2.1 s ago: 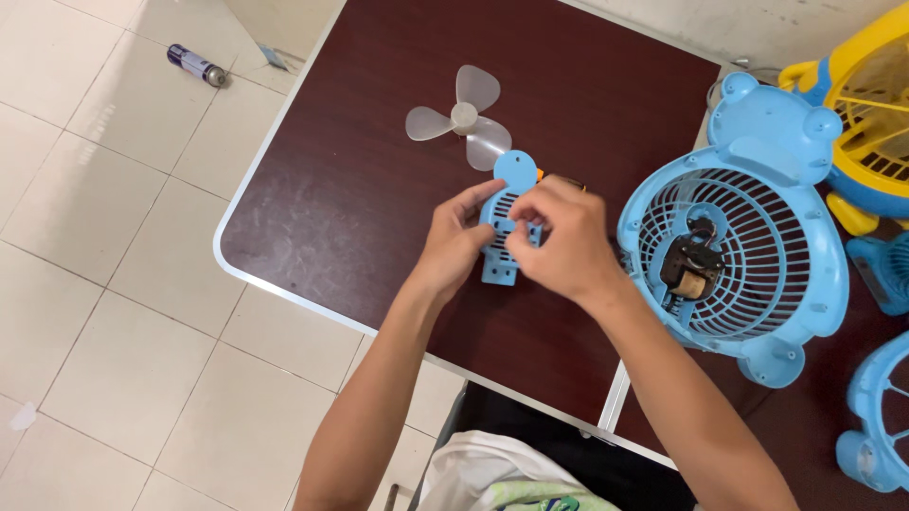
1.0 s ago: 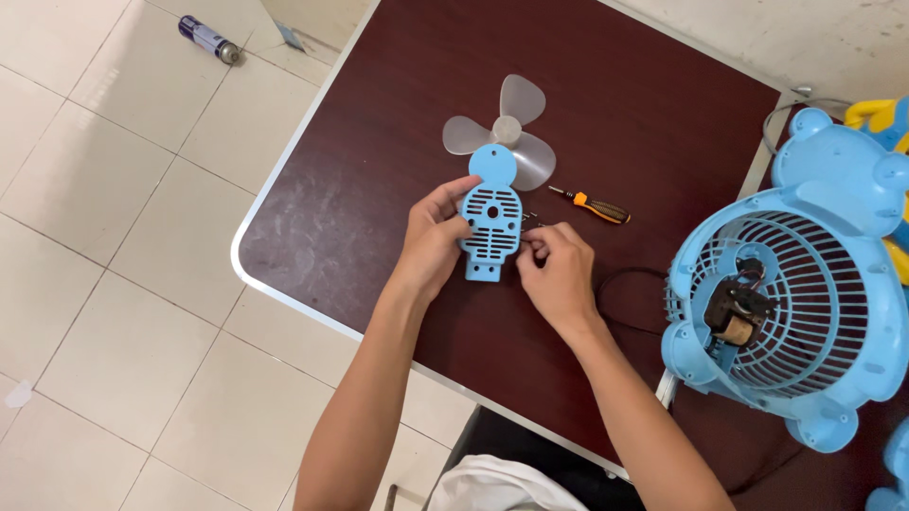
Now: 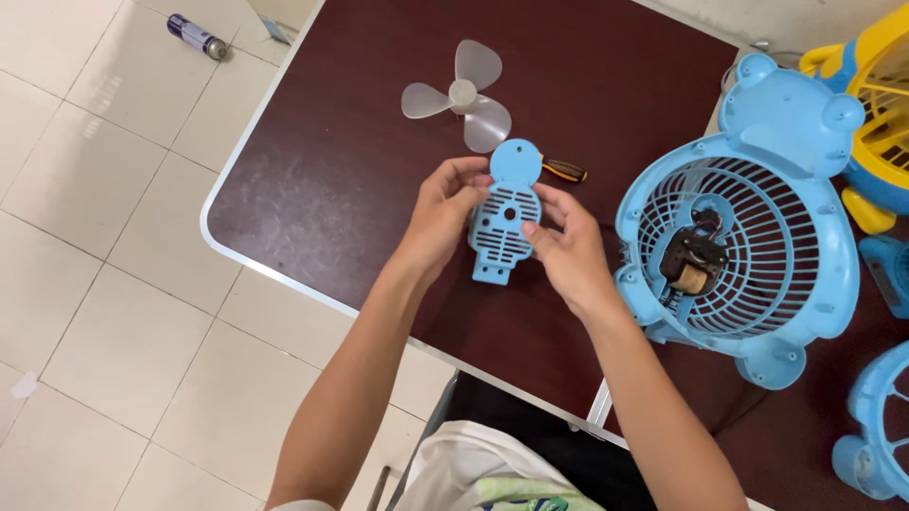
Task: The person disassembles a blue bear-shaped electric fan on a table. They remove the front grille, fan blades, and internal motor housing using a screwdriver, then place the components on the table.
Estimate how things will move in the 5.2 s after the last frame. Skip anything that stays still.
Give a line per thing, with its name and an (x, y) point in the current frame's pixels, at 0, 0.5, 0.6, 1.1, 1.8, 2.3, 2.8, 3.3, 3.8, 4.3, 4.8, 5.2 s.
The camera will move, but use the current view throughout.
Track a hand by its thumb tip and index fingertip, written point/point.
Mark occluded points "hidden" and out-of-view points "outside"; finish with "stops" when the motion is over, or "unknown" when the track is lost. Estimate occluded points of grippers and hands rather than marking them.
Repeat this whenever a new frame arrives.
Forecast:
blue slotted motor cover: (507, 216) (499, 242) (498, 246) (501, 254) (498, 255) (486, 249) (456, 235) (458, 235) (462, 227) (465, 230) (470, 212) (475, 201)
left hand: (483, 188)/(488, 162) (488, 188)/(497, 182) (492, 184)/(499, 184) (498, 193)/(504, 200) (499, 195)/(504, 201) (479, 188)/(485, 194) (436, 177)/(446, 184) (438, 178)/(448, 185) (440, 164)/(451, 170) (446, 172)/(453, 172) (449, 232)/(438, 223) (460, 257)/(461, 243)
right hand: (525, 225)/(529, 187) (518, 250)/(520, 212) (515, 255)/(516, 216) (518, 261)/(519, 222) (509, 203)/(515, 194) (508, 193)/(518, 190) (497, 203)/(505, 203) (502, 194)/(507, 193) (480, 266)/(477, 257) (483, 270)/(480, 262) (488, 254)/(483, 243) (490, 244)/(485, 233)

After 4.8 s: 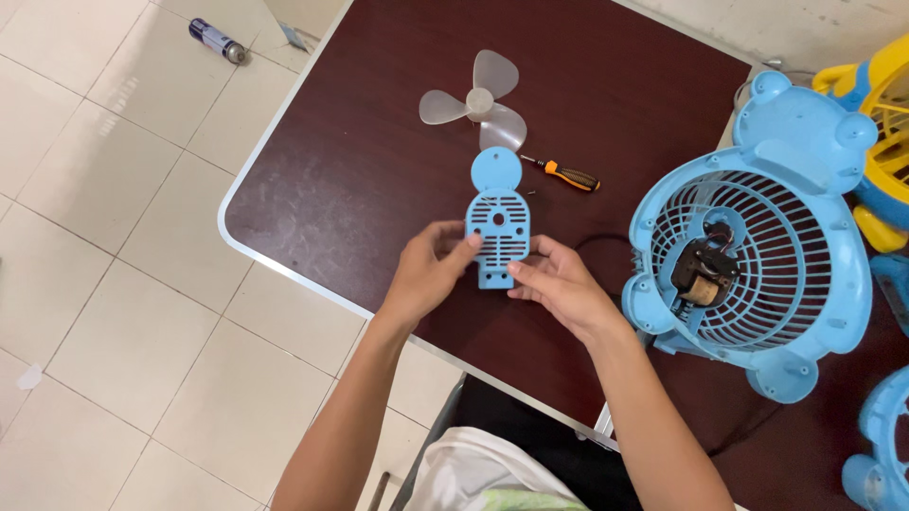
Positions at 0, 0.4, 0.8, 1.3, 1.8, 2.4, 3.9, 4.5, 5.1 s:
blue slotted motor cover: (497, 220) (503, 208) (511, 202) (523, 216) (534, 225) (535, 222) (445, 192) (443, 203) (463, 200)
left hand: (476, 238)/(464, 229) (486, 265)/(487, 251) (486, 255)/(488, 248) (480, 243)/(480, 228) (480, 241)/(487, 230) (479, 240)/(488, 225) (456, 235)/(423, 166) (414, 238)/(439, 168) (424, 218)/(464, 166)
right hand: (513, 263)/(507, 252) (516, 253)/(510, 241) (516, 246)/(514, 229) (529, 237)/(541, 208) (541, 239)/(587, 217) (558, 224)/(594, 209) (467, 201)/(475, 178) (458, 256)/(465, 181) (461, 239)/(486, 178)

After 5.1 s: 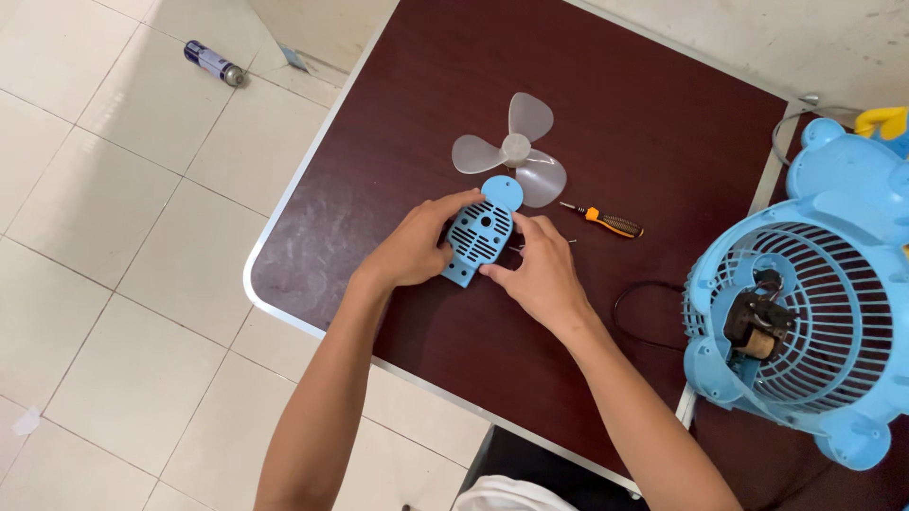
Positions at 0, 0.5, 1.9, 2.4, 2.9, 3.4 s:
orange and black screwdriver: (605, 220) (605, 220) (688, 164) (857, 239) (818, 265) (803, 265)
left hand: (442, 248)/(483, 196) (516, 215)/(541, 176) (667, 173)/(681, 158) (842, 250)/(901, 213) (807, 280)/(850, 250) (796, 283)/(843, 252)
right hand: (481, 269)/(505, 208) (575, 235)/(584, 198) (763, 221)/(761, 195) (793, 276)/(804, 252) (776, 282)/(780, 267) (766, 281)/(770, 269)

